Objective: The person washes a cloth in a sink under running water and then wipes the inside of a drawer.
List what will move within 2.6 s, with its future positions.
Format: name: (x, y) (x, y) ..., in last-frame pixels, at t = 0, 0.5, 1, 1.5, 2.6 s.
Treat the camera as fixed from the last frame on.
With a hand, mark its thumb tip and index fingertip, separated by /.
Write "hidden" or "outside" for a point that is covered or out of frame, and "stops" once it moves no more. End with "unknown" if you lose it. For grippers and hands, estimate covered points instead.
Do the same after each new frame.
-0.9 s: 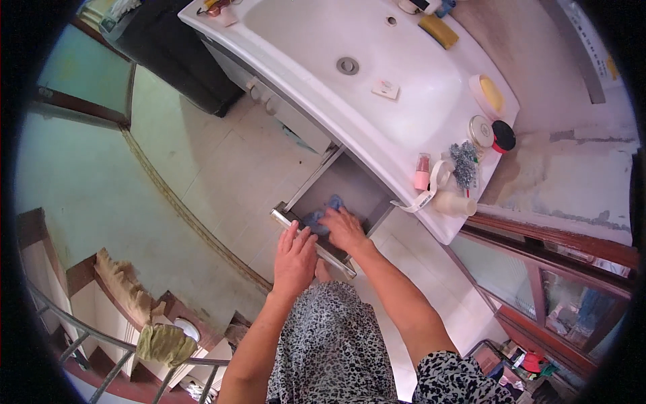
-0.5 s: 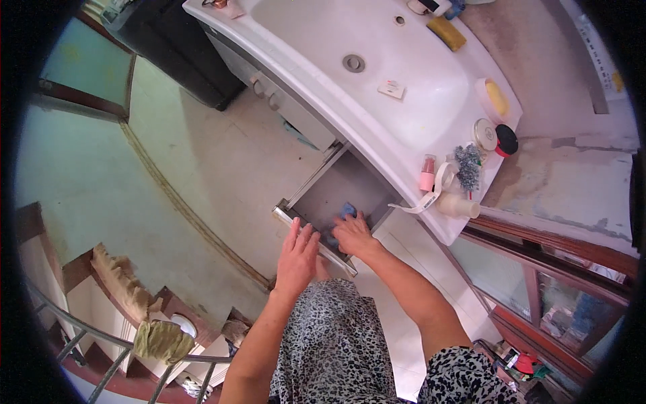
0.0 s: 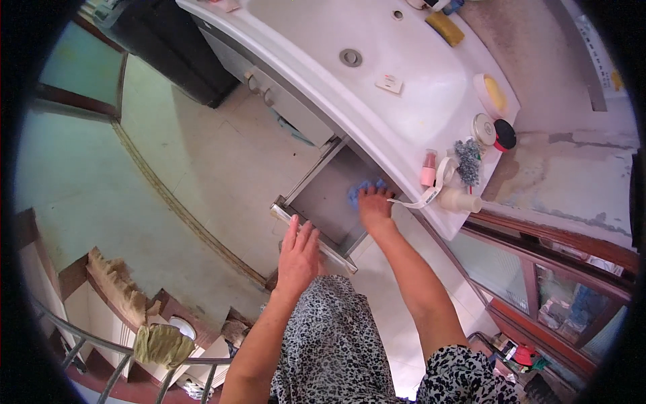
blue cloth: (365, 191) (359, 177) (336, 169) (333, 213) (342, 204)
right hand: (358, 208)/(359, 200) (348, 202)/(348, 187) (325, 196)/(328, 184) (334, 234)/(337, 230) (338, 214)/(348, 200)

